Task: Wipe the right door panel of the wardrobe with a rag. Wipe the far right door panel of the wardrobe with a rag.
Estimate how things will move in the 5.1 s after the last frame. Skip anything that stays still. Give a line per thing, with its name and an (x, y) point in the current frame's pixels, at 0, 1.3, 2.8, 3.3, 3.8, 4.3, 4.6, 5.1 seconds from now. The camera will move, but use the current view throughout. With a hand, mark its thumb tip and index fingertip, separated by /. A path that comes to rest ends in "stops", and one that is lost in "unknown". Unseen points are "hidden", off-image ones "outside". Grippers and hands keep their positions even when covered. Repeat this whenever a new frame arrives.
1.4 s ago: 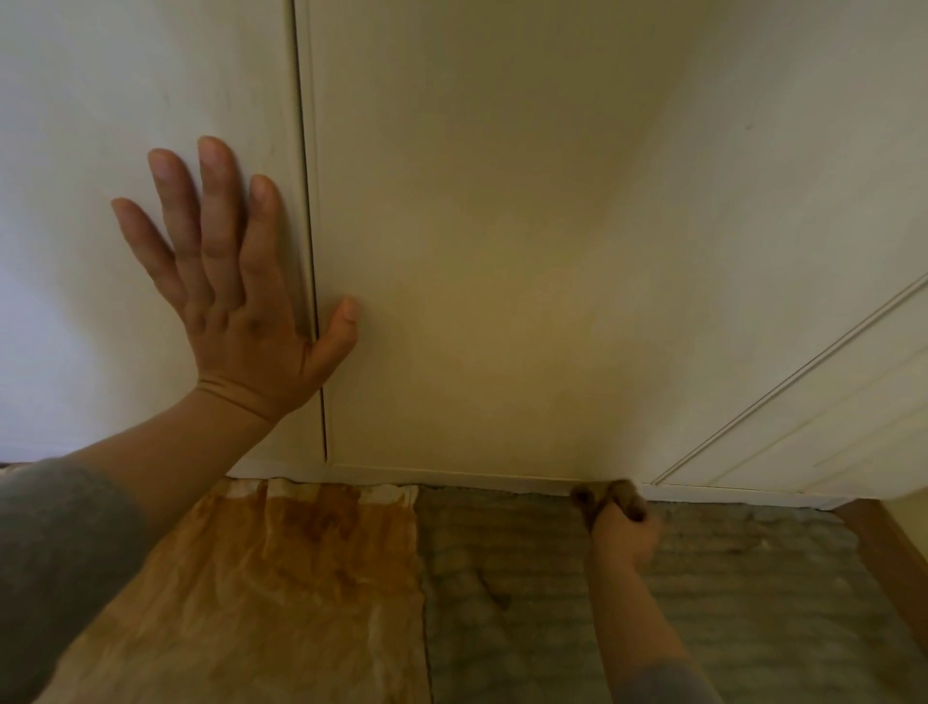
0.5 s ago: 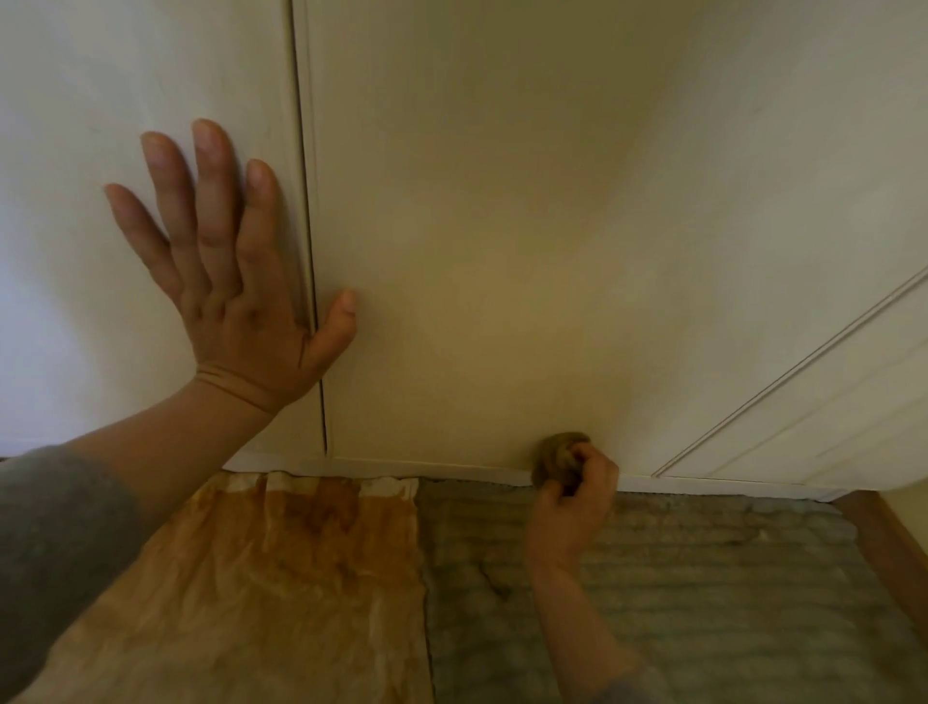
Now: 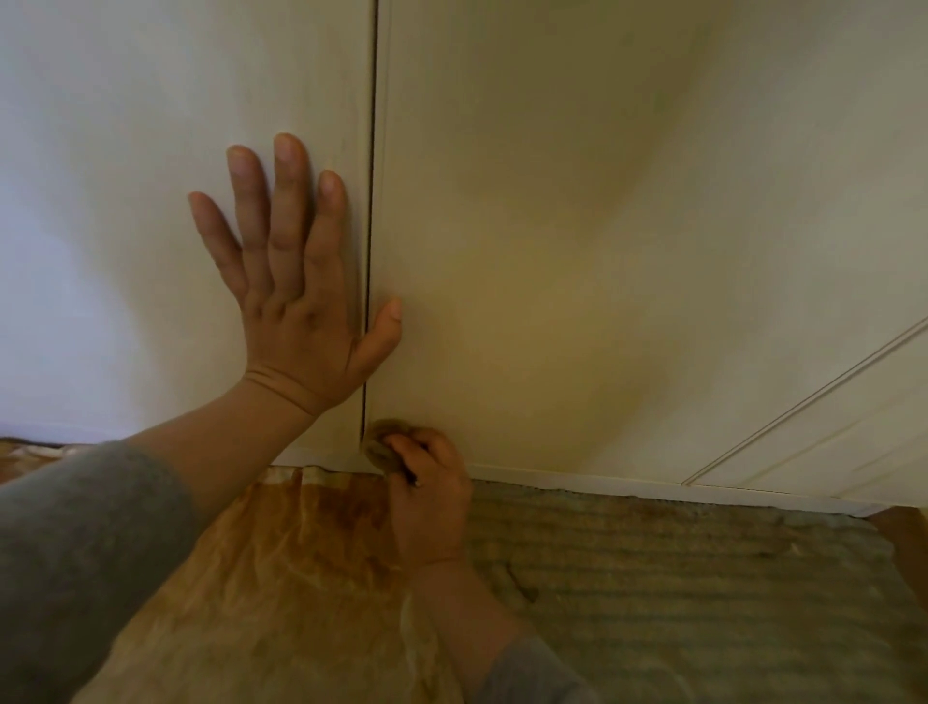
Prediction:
brown folded rag: (387, 444) (619, 521) hidden hidden hidden hidden hidden hidden
left hand: (392, 275)/(315, 155) (407, 371)/(401, 265) unknown
right hand: (392, 463)/(387, 434) (616, 526)/(624, 511) unknown

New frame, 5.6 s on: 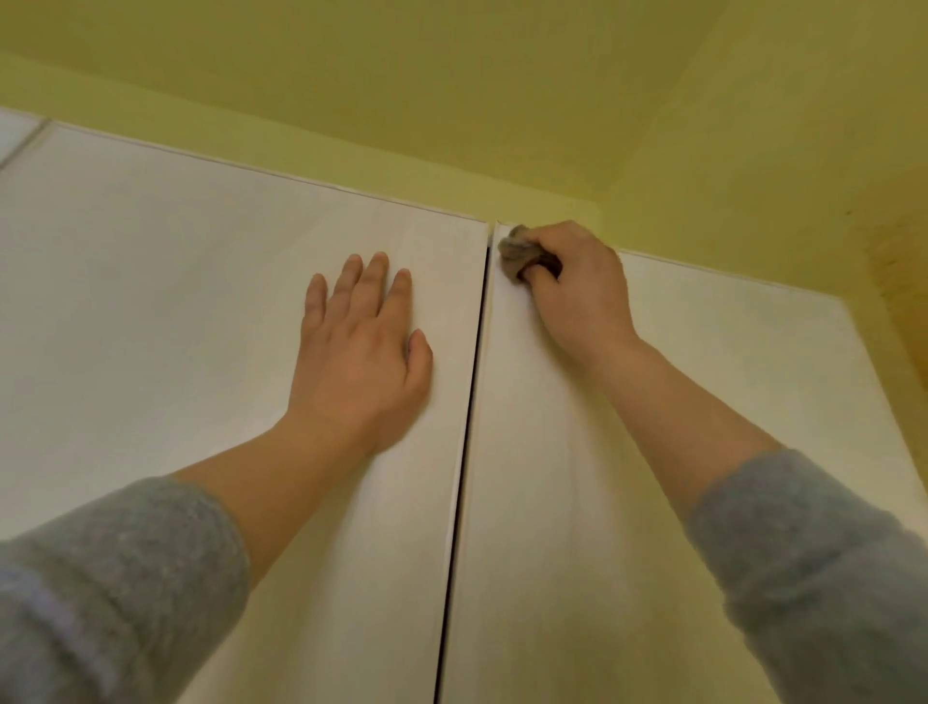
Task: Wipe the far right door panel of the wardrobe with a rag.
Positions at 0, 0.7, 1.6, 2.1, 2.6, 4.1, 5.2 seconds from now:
brown folded rag: (523, 254) (603, 249) (652, 297) (744, 296) (703, 416) (863, 313) (860, 315)
left hand: (415, 328)/(398, 262) (416, 330)/(398, 267) (416, 331)/(397, 267) (420, 334)/(399, 271) (417, 334)/(396, 269) (484, 384)/(470, 327) (489, 388)/(470, 329)
right hand: (540, 270)/(513, 244) (613, 267)/(586, 244) (665, 315)/(640, 282) (766, 319)/(728, 285) (741, 446)/(700, 410) (889, 328)/(874, 289) (885, 332)/(862, 296)

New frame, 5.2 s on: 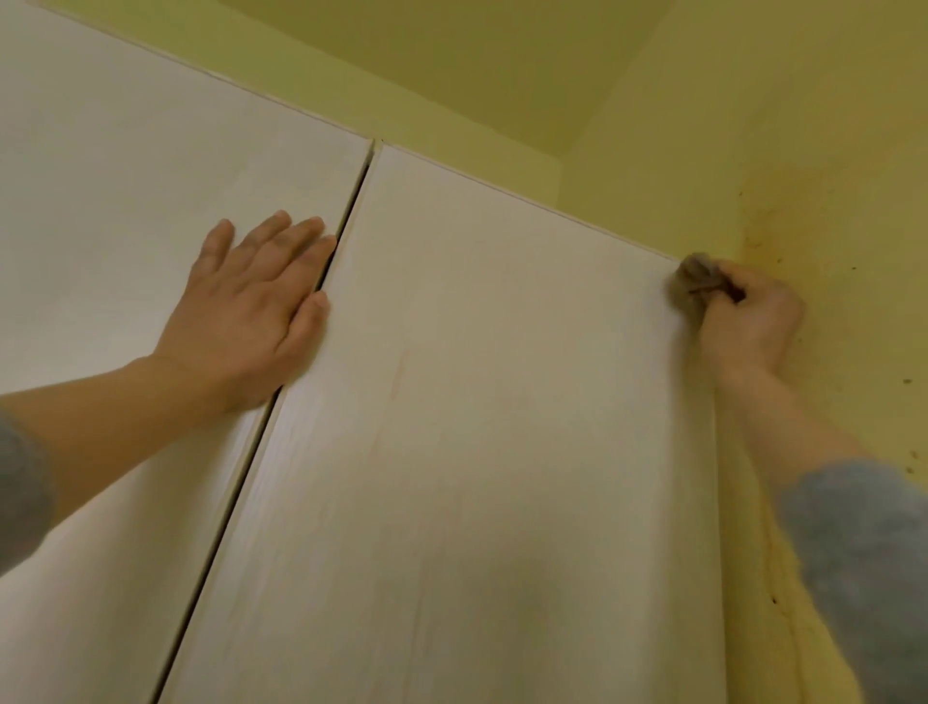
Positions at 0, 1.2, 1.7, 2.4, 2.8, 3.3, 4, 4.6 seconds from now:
brown folded rag: (700, 280) (663, 432) (515, 366) (334, 328) (252, 532) (436, 372) (501, 357) (541, 419)
left hand: (318, 292)/(323, 237) (327, 295)/(322, 234) (322, 299)/(322, 230) (193, 368)/(210, 289) stops
right hand: (715, 298)/(707, 263) (669, 451)/(668, 408) (535, 395)/(522, 345) (368, 365)/(345, 319) (295, 549)/(263, 510) (460, 423)/(442, 367) (525, 387)/(500, 342) (572, 462)/(552, 404)

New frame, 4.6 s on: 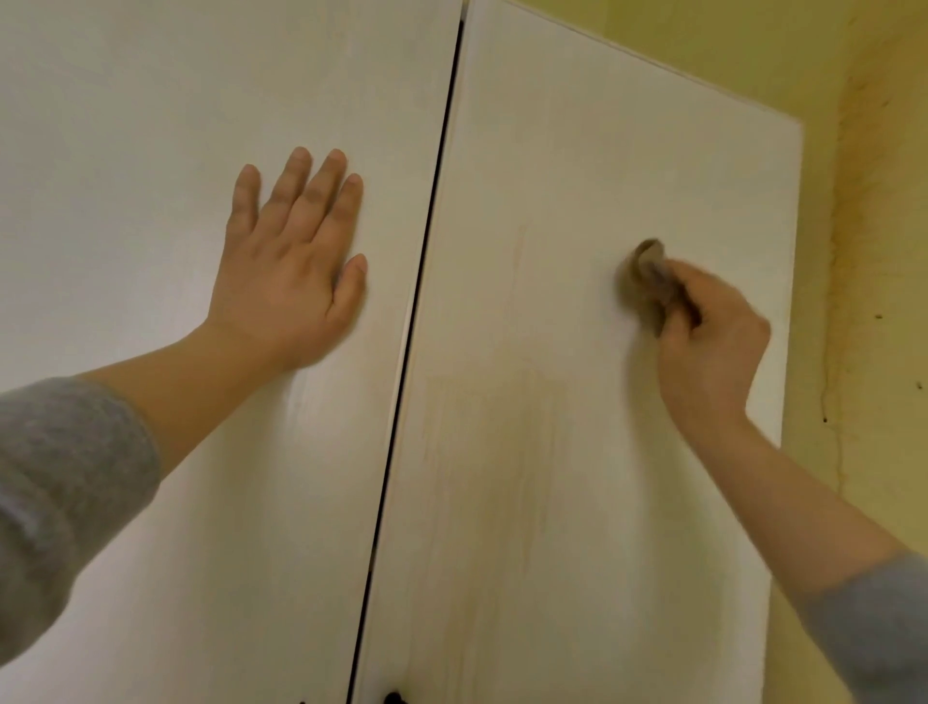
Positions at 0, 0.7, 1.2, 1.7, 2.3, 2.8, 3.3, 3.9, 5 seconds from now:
brown folded rag: (651, 279) (683, 297) (641, 383) (708, 313) (763, 285) (785, 337) (765, 411) (466, 353) (488, 410)
left hand: (358, 254)/(347, 174) (357, 255)/(345, 175) (357, 254)/(343, 174) (357, 253)/(343, 173) (357, 253)/(343, 173) (360, 254)/(345, 177) (359, 255)/(347, 174) (320, 370)/(319, 295) (310, 373)/(311, 296)
right hand: (681, 314)/(663, 264) (709, 330)/(693, 278) (665, 424)/(648, 375) (723, 351)/(715, 304) (777, 308)/(779, 271) (798, 362)/(803, 322) (774, 443)/(778, 404) (500, 377)/(480, 342) (526, 445)/(499, 401)

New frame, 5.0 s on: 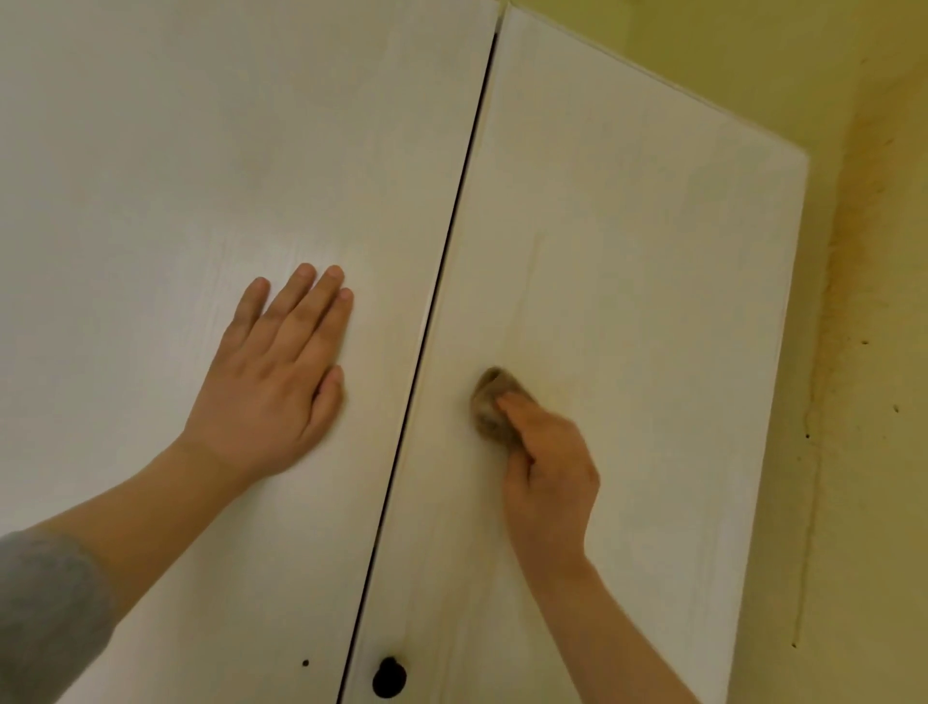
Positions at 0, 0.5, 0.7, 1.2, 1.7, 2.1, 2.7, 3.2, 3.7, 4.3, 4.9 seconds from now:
brown folded rag: (496, 405) (582, 329) (548, 433) (658, 352) (654, 456) (657, 471) (725, 427) (760, 415) (688, 521) (440, 462) (494, 452)
left hand: (333, 359)/(338, 286) (341, 369)/(340, 297) (387, 408)/(388, 337) (390, 411)/(388, 340) (388, 413)/(387, 342) (386, 410)/(385, 340) (389, 413)/(388, 341) (391, 414)/(388, 340) (389, 414)/(388, 342) (319, 515)/(313, 434) (315, 514)/(312, 434)
right hand: (529, 441)/(507, 398) (603, 363)/(592, 318) (579, 471)/(558, 426) (677, 384)/(672, 341) (683, 488)/(669, 440) (679, 511)/(667, 462) (740, 464)/(735, 420) (782, 445)/(778, 403) (705, 551)/(705, 509) (471, 479)/(458, 448) (533, 482)/(517, 442)

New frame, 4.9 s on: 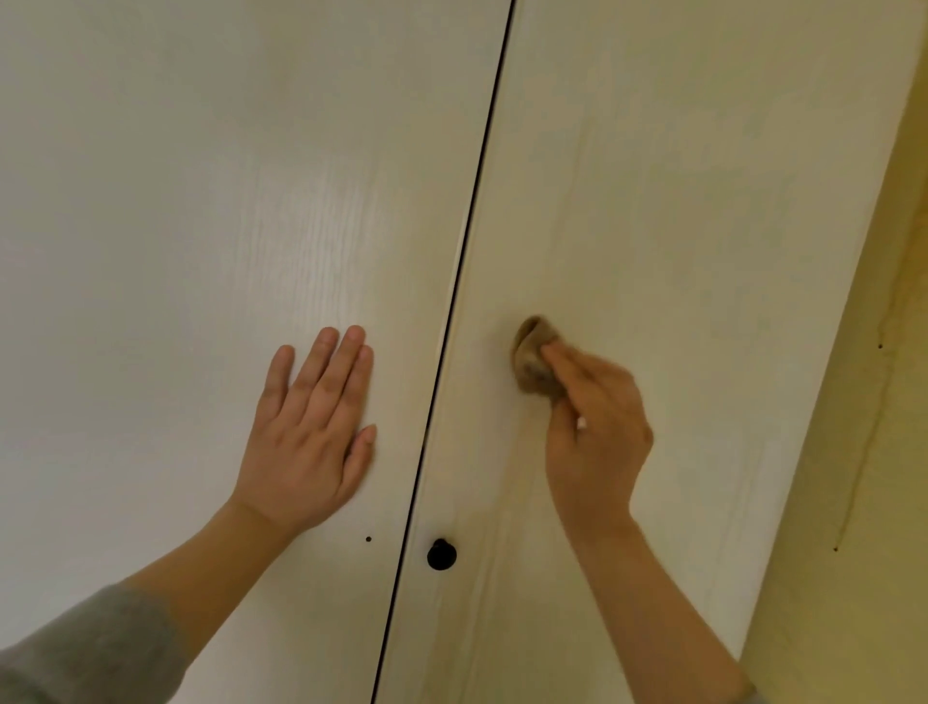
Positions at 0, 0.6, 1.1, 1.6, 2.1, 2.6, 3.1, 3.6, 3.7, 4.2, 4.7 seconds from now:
brown folded rag: (535, 356) (527, 444) (542, 451) (635, 327) (630, 435) (621, 504) (694, 405) (753, 379) (738, 381) (768, 435) (707, 549)
left hand: (367, 413)/(359, 340) (400, 412)/(393, 338) (416, 398)/(403, 327) (417, 400)/(404, 327) (417, 402)/(404, 329) stops
right hand: (574, 384)/(559, 346) (560, 478)/(542, 431) (578, 468)/(549, 442) (665, 371)/(649, 323) (661, 472)/(646, 422) (650, 535)/(627, 497) (722, 447)/(712, 400) (779, 418)/(768, 370) (762, 424)/(752, 373) (787, 475)/(778, 428) (730, 576)/(716, 531)

